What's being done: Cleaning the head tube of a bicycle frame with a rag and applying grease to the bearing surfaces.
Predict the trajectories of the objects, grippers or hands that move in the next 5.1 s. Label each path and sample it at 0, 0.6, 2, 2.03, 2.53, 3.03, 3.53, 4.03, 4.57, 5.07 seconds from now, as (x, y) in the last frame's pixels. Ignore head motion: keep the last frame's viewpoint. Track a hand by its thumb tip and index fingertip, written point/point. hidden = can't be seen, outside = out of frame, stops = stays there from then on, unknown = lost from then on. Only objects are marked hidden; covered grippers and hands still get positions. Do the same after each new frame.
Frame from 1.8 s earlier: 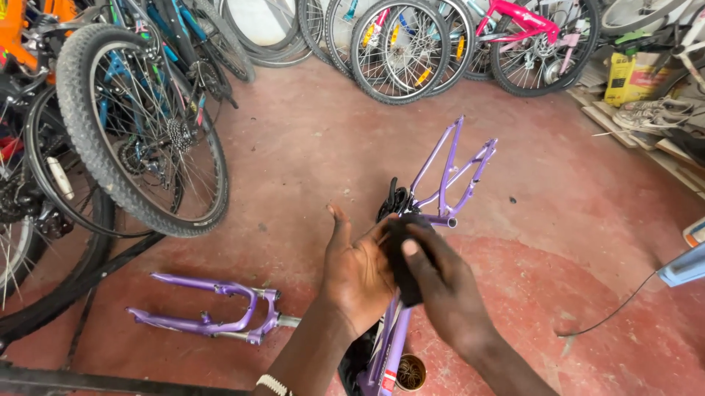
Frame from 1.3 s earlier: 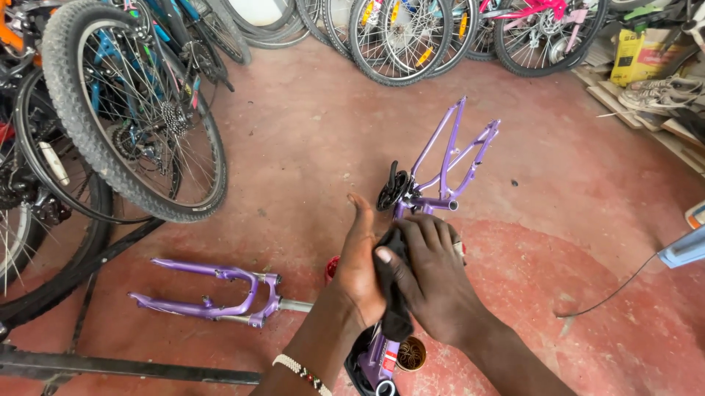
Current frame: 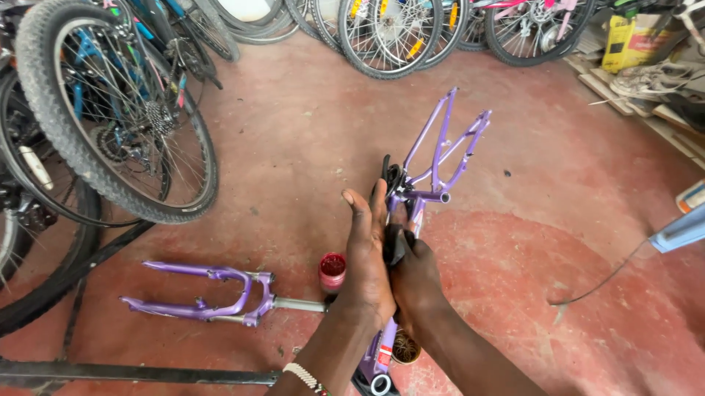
black rag: (395, 243) (443, 226) (403, 244) (406, 244) (422, 260) outside hidden hidden hidden hidden
left hand: (347, 200)/(386, 178) (346, 209)/(421, 196) (405, 258)/(373, 224) (408, 258)/(378, 227) (415, 278)/(417, 261) (367, 269)/(367, 289) (367, 265)/(366, 273) (349, 261)/(355, 282) (348, 253)/(347, 270) (286, 264)/(286, 266)
right hand: (393, 238)/(374, 247) (453, 205)/(425, 212) (411, 213)/(399, 232) (413, 210)/(399, 231) (437, 214)/(425, 238) (380, 382)/(396, 387) (375, 393)/(371, 374) unknown

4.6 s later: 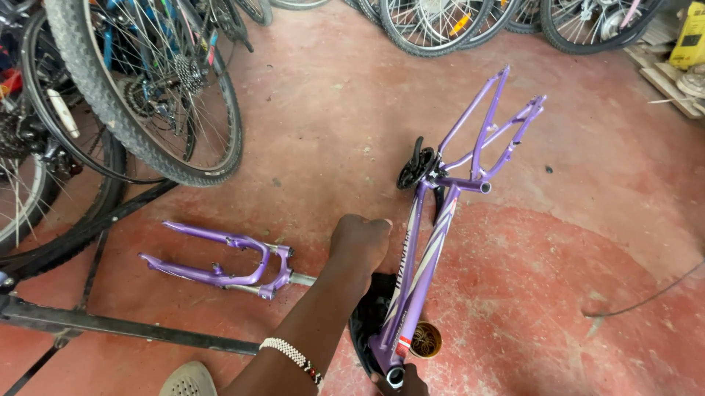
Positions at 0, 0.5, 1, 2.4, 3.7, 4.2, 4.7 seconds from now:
purple bicycle frame: (448, 207) (448, 207) (448, 207) (448, 199) (435, 157) (390, 135) (377, 149)
left hand: (383, 223)/(380, 241) (312, 232)/(312, 233) (325, 229)/(326, 240) (424, 302)/(394, 291) (459, 188)/(462, 193) (429, 137)/(419, 158) (413, 144)/(415, 154)
right hand: (375, 377)/(394, 370) (379, 330)/(384, 316) (338, 264)/(347, 239) (375, 321)/(371, 307) unknown

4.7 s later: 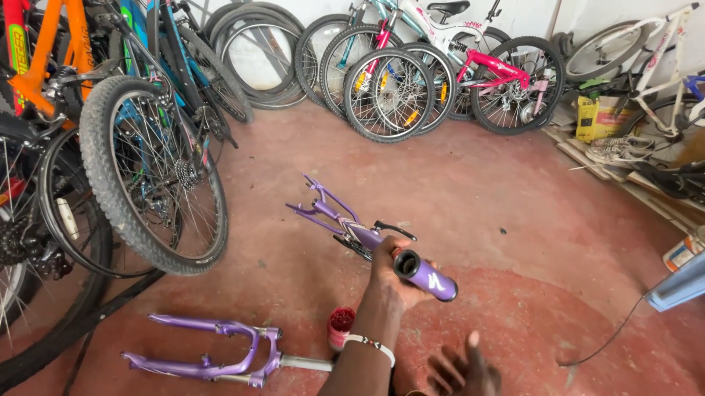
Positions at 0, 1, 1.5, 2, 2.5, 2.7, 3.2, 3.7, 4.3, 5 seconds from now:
purple bicycle frame: (367, 238) (374, 259) (415, 232) (383, 252) (373, 265) (377, 262) (380, 265) stops
left hand: (405, 242)/(406, 249) (426, 286)/(427, 286) (431, 275)/(448, 255) (383, 293)/(411, 307) (376, 304)/(421, 329) (379, 305)/(421, 324) (384, 310)/(417, 328) stops
right hand: (485, 325)/(454, 342) (475, 292)/(473, 302) (473, 277)/(513, 263) (424, 333)/(453, 289) (416, 372)/(425, 330) (424, 368)/(427, 333) (435, 373)/(429, 350) (450, 365)/(441, 333) (473, 358)/(448, 337) (469, 375)/(435, 343)

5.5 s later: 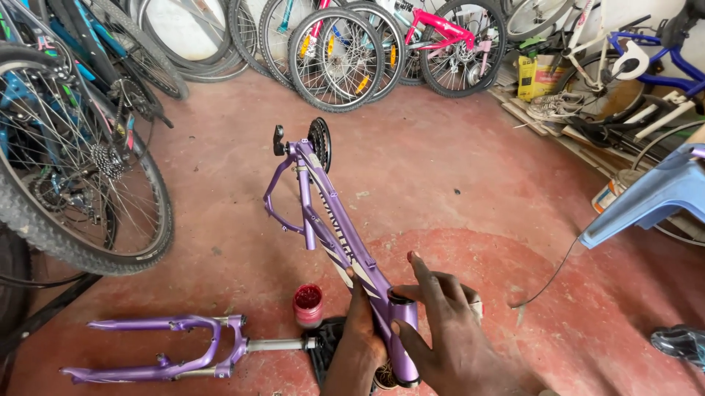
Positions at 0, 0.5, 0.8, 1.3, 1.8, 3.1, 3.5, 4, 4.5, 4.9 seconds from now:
left hand: (347, 274)/(386, 283) (345, 272)/(379, 287) (349, 268)/(385, 285) (352, 269)/(393, 285) (354, 269)/(389, 281) (352, 266)/(388, 286) (354, 266)/(392, 278) (351, 267)/(392, 280) (354, 267)/(391, 281) (337, 263)/(377, 294)
right hand: (402, 328)/(412, 260) (425, 306)/(403, 259) (447, 290)/(428, 234) (444, 288)/(423, 234) (450, 289)/(420, 235) (457, 293)/(420, 251) (460, 281)/(439, 224) (462, 286)/(424, 235) (419, 291)/(422, 221) (418, 263)/(426, 205)

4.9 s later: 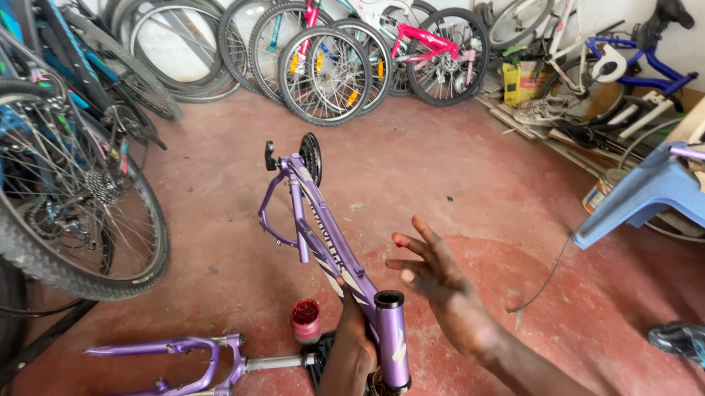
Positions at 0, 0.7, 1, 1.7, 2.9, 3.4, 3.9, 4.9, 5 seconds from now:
purple bicycle frame: (329, 242) (367, 234) (372, 240) (377, 241) (382, 232) (386, 228) (410, 232) (409, 241) (410, 240)
left hand: (331, 280)/(373, 309) (365, 269)/(375, 266) (377, 263)/(384, 260) (382, 258)/(384, 256) (402, 257)/(404, 263) (404, 270)/(410, 265) (405, 279)/(396, 244) (394, 294)/(393, 247) (394, 295)/(393, 248)
right hand: (406, 279)/(412, 221) (400, 273)/(428, 232) (417, 277)/(438, 258) (425, 282)/(440, 269) (449, 267)/(432, 229) (418, 283)/(457, 201) (437, 274)/(449, 198) (447, 262)/(432, 221) (444, 266)/(428, 221)

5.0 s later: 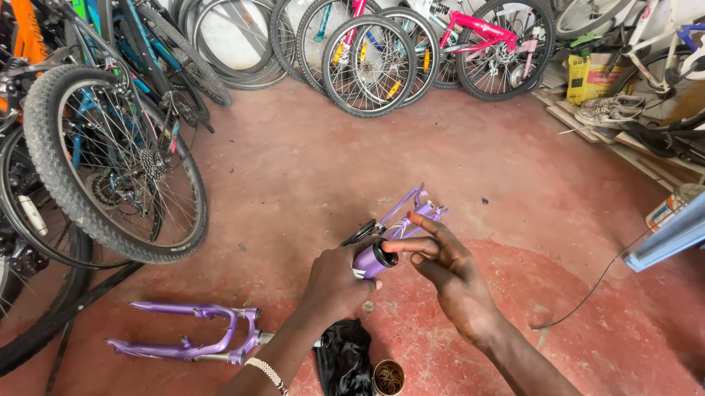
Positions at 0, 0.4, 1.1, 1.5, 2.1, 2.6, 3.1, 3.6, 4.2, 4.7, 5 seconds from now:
left hand: (370, 286)/(377, 240) (372, 282)/(378, 236) (370, 282)/(380, 238) (367, 281)/(378, 238) (371, 282)/(380, 239) (368, 278)/(377, 233) (371, 268)/(386, 235) (363, 272)/(381, 236) (369, 274)/(377, 232) (370, 273)/(382, 231) (361, 276)/(383, 236)
right hand: (417, 262)/(408, 216) (430, 280)/(422, 230) (424, 272)/(393, 247) (419, 274)/(392, 250) (397, 287)/(387, 246) (393, 270)/(390, 231) (376, 281)/(406, 225) (375, 274)/(398, 227) (408, 276)/(406, 221) (410, 269)/(399, 208) (402, 274)/(411, 216)

